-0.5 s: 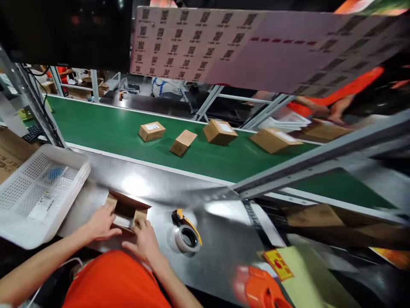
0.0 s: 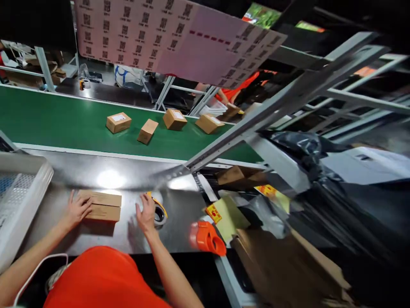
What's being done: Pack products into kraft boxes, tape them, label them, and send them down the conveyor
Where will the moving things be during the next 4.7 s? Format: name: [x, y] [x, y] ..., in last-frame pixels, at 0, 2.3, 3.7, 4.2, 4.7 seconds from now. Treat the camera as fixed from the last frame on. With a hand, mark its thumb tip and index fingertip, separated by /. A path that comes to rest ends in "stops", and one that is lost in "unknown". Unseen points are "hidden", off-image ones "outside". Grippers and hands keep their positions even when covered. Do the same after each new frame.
small kraft box: [101, 208] [107, 220] [112, 205] [112, 205] [108, 205]
yellow tape dispenser with tape roll: [157, 211] [106, 215] hidden hidden hidden
left hand: [91, 208]/[94, 198] [91, 196]/[93, 205] [98, 209]/[98, 214] outside outside
right hand: [138, 205]/[139, 196] [118, 221]/[108, 210] unknown

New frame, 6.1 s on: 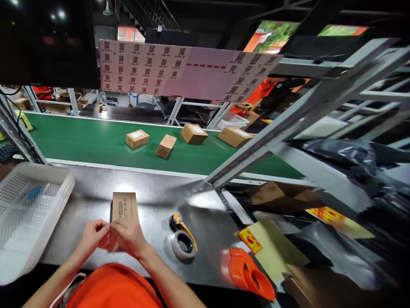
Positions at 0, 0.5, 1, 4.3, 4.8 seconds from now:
white shipping label: [110, 240] [114, 244] [128, 224] hidden [107, 137]
left hand: [112, 226]/[110, 232] [115, 231]/[113, 238] [99, 236]/[93, 239] unknown
right hand: [111, 228]/[108, 230] [113, 234]/[112, 236] [142, 223]/[140, 225] outside [65, 237]/[71, 238]

